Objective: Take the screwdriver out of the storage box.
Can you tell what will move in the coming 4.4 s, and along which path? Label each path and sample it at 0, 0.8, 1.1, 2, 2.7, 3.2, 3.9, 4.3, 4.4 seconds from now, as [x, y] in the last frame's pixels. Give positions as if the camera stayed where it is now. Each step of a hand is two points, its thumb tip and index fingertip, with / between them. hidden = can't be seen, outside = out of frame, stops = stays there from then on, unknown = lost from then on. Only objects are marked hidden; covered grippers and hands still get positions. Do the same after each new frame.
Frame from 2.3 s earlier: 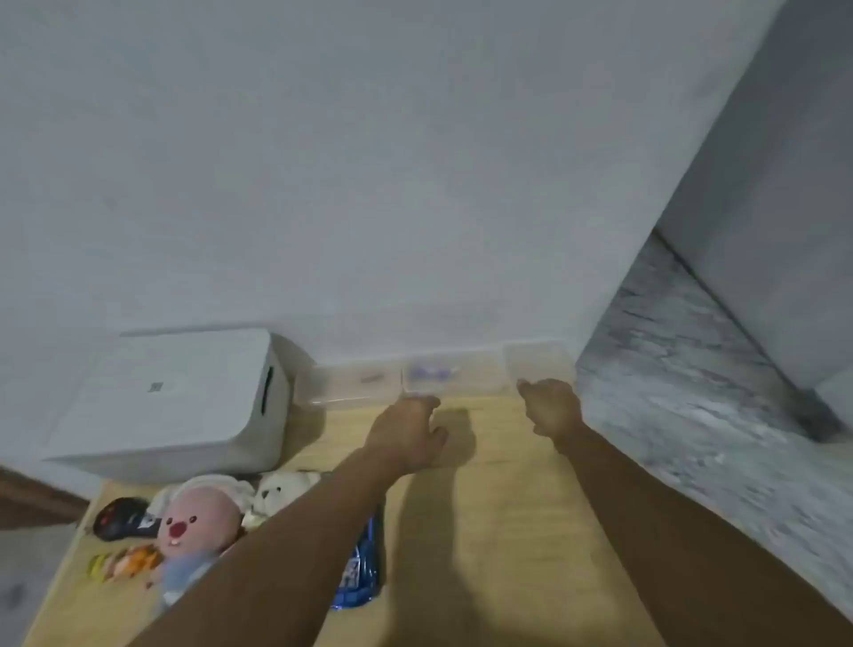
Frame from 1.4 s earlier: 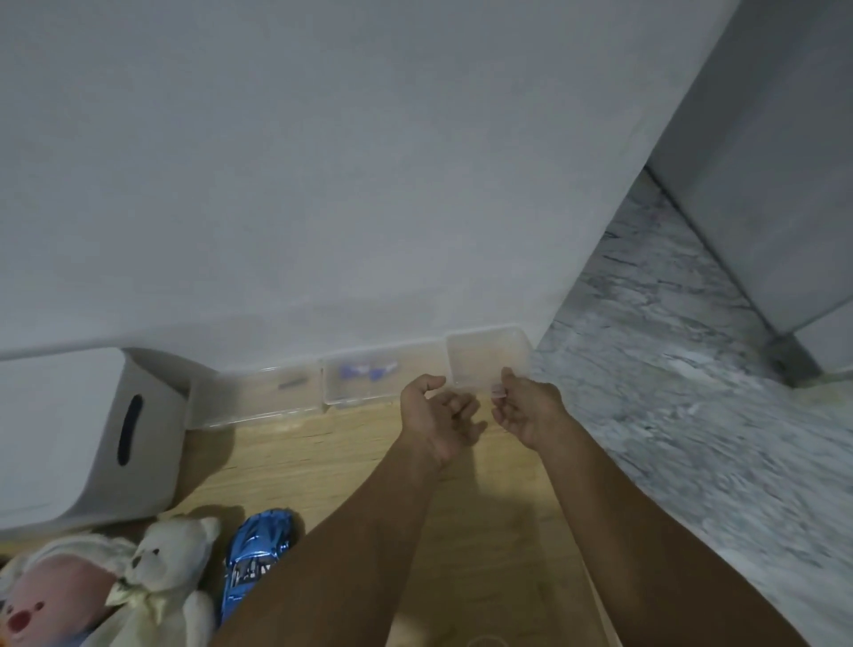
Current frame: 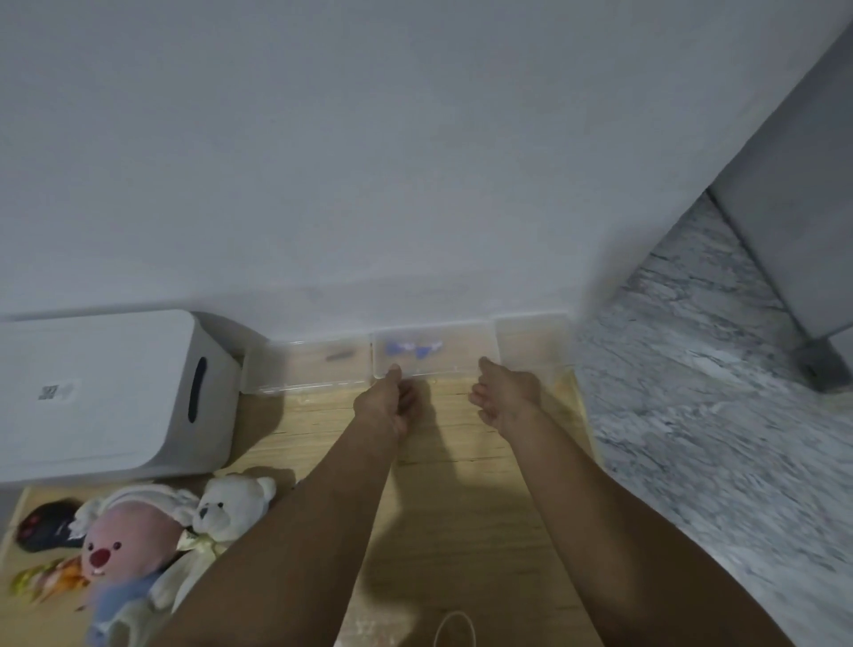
left hand: [404, 364]/[407, 377] [402, 363]/[409, 370] [399, 373]/[404, 379] [354, 367]/[371, 381] [278, 386]/[285, 385] [281, 381]/[287, 382] [274, 356]/[290, 370] [240, 358]/[271, 377] [236, 362]/[267, 370]
right hand: [479, 359]/[476, 377] [467, 354]/[467, 370] [462, 368]/[462, 381] [463, 342]/[466, 359] [356, 388]/[360, 395] [335, 378]/[332, 394] [333, 380]/[330, 369] [344, 362]/[340, 370] [336, 355]/[340, 375]

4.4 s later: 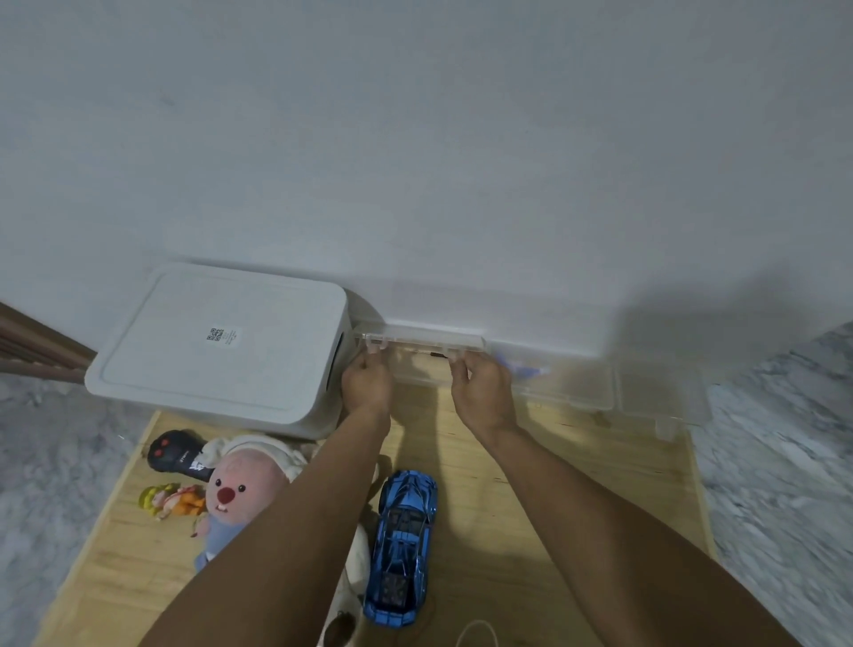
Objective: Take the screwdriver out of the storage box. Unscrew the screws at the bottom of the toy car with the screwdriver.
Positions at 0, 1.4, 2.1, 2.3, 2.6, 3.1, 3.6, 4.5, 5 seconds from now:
blue toy car: [400, 547] [400, 547] [400, 547] [424, 522] [420, 515] [474, 511] [509, 474] [537, 451] [535, 448]
small black screwdriver: [436, 355] hidden [452, 424] [464, 447] [475, 449] [511, 409] [517, 394] [535, 352] [532, 349]
black battery cover: hidden hidden hidden hidden hidden hidden [509, 473] [539, 447] [536, 444]
clear plastic box with hinged lid: [421, 352] [432, 363] [499, 466] stops
left hand: [367, 343]/[389, 356] [384, 335]/[385, 365] [415, 499]/[399, 493] [429, 537]/[389, 493] [423, 543]/[389, 481] [499, 497]/[474, 486] [509, 468]/[510, 448] [541, 433]/[499, 376] [537, 427]/[496, 371]
right hand: [458, 357]/[457, 378] [462, 375]/[445, 370] [488, 461]/[467, 455] [498, 480]/[478, 479] [508, 471]/[495, 475] [537, 440]/[555, 422] [567, 411]/[582, 398] [584, 378]/[591, 364] [581, 377]/[589, 362]

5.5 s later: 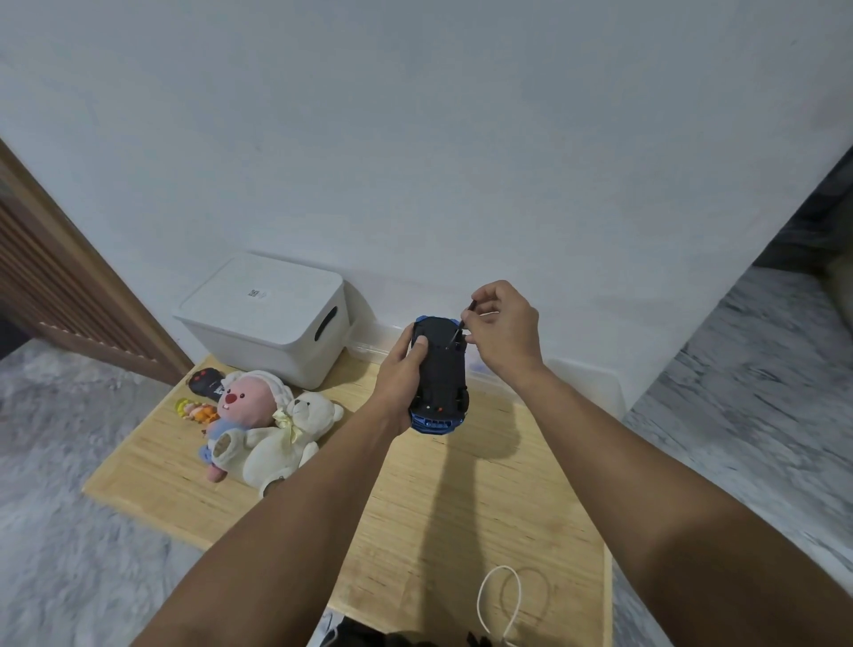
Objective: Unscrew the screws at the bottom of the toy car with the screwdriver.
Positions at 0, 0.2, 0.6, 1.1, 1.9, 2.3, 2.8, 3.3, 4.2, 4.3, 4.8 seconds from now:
left hand: [425, 339]/[435, 324] [422, 336]/[437, 329] [421, 337]/[438, 347] [420, 334]/[436, 344] [422, 341]/[434, 318] stops
right hand: [469, 314]/[473, 303] [467, 313]/[470, 301] [469, 313]/[469, 300] [467, 310]/[468, 300] [468, 312]/[466, 301] [456, 310]/[460, 304] [459, 303]/[454, 298] [460, 307]/[454, 296] [461, 315]/[450, 301] stops

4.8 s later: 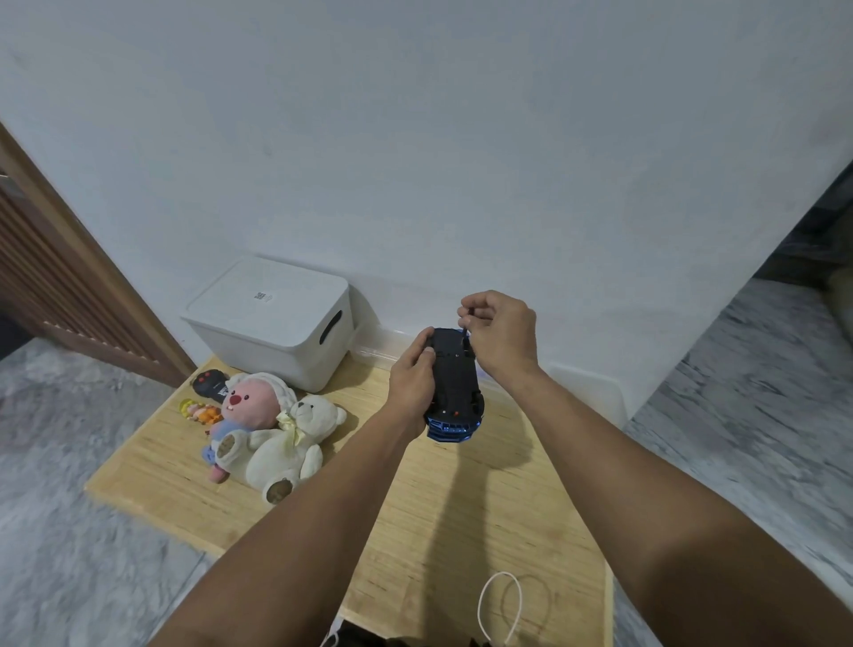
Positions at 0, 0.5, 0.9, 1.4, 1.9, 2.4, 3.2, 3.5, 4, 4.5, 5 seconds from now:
blue toy car: [453, 384] [453, 386] [454, 386] [456, 387] [456, 390] [448, 386] [435, 413] [407, 439] [390, 444] [395, 440] [403, 437]
small black screwdriver: [465, 324] [465, 324] [463, 325] [461, 326] [462, 329] hidden hidden hidden hidden [456, 467] [467, 471]
black battery cover: [454, 380] [455, 382] [455, 382] [457, 383] [458, 386] [450, 379] [436, 405] [408, 435] [393, 439] [397, 433] [404, 430]
left hand: [431, 351]/[442, 328] [430, 353]/[442, 330] [431, 353]/[442, 330] [434, 354]/[443, 331] [436, 359]/[438, 335] [428, 354]/[429, 330] [419, 380]/[424, 357] [387, 402]/[391, 385] [371, 409]/[373, 391] [374, 407]/[378, 386] [382, 405]/[391, 385]
right hand: [470, 319]/[461, 309] [470, 322]/[460, 309] [461, 315]/[455, 305] [454, 321]/[451, 308] [459, 321]/[454, 309] [466, 342]/[452, 340] [454, 375]/[451, 382] [469, 437]/[466, 443] [468, 459]/[466, 460] [472, 451]/[468, 457] [475, 448]/[472, 443]

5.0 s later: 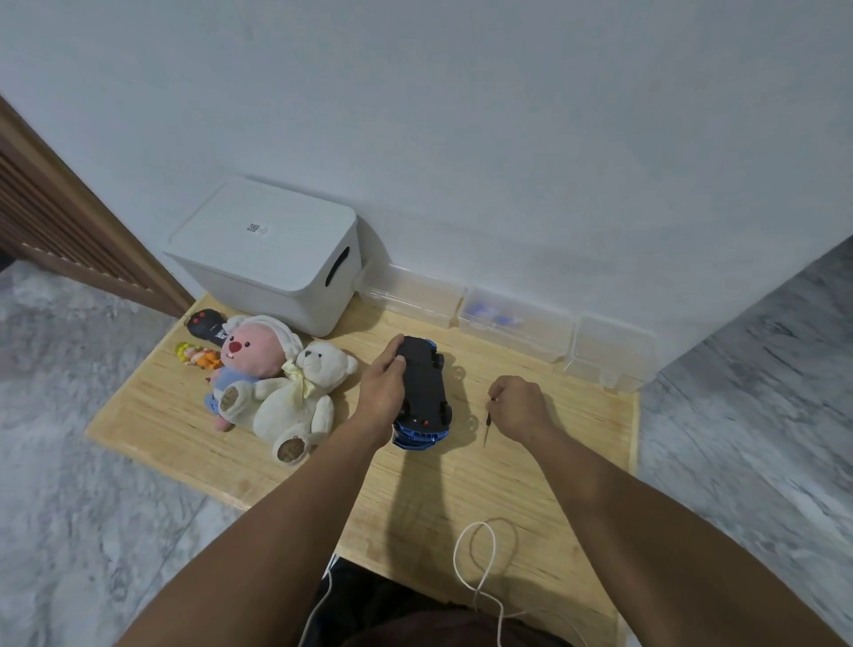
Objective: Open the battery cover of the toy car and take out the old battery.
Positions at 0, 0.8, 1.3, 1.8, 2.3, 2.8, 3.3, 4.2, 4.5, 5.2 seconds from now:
blue toy car: [421, 392] [436, 379] [438, 386] [423, 390] [435, 388] [443, 383] [446, 383] [456, 386] [460, 386] [463, 387]
black battery cover: [422, 386] [441, 373] [444, 376] [519, 391] [524, 408] hidden hidden [525, 414] stops
blue and white batteries: hidden hidden hidden [423, 382] [436, 381] [443, 376] [446, 375] [459, 382] [464, 386] [468, 388]
left hand: [399, 359]/[407, 336] [421, 351]/[429, 317] [422, 357]/[434, 326] [404, 374]/[411, 334] [421, 387]/[422, 332] [440, 387]/[430, 325] [441, 387]/[431, 327] [439, 399]/[449, 331] [446, 401]/[455, 330] [450, 402]/[454, 333]
right hand: [496, 402]/[492, 395] [460, 359]/[441, 355] [456, 368]/[456, 357] [530, 383]/[534, 375] [532, 388]/[525, 390] [462, 370]/[458, 370] [459, 367]/[464, 368] [465, 374]/[463, 376] [460, 378]/[463, 371] [460, 380]/[461, 378]

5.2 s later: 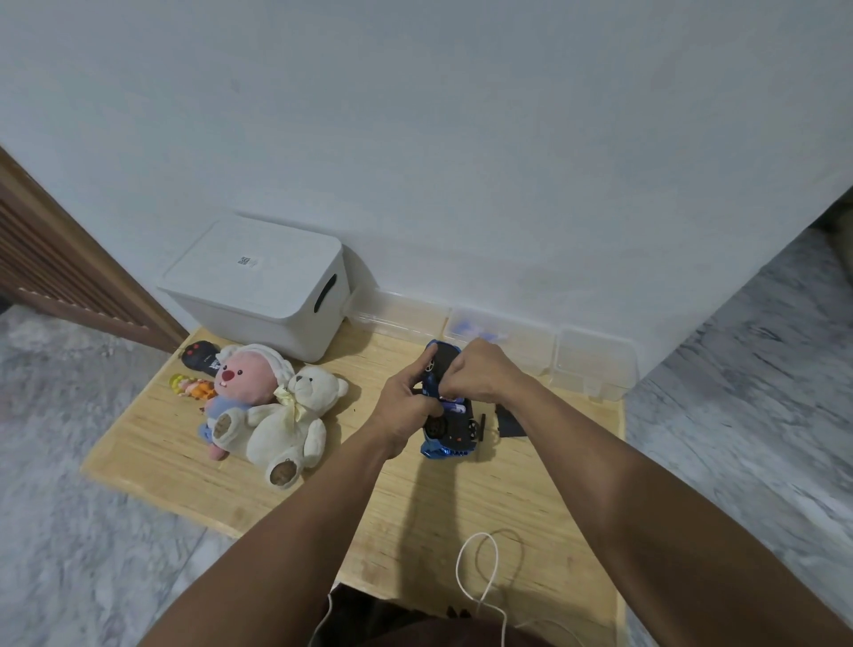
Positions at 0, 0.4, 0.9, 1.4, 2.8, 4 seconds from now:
blue toy car: [449, 402] [440, 400] [429, 388] [431, 379] [401, 391] [450, 382]
blue and white batteries: [453, 403] [449, 376] [482, 403] [485, 396] [475, 371] [493, 377]
left hand: [437, 417]/[438, 350] [424, 412]/[429, 347] [412, 372]/[412, 341] [418, 366]/[416, 334] [385, 372]/[379, 345] [444, 357]/[449, 375]
right hand: [445, 395]/[446, 393] [445, 371]/[447, 368] [463, 394]/[456, 395] [463, 386]/[457, 388] [469, 381]/[462, 382] [474, 383]/[471, 377]

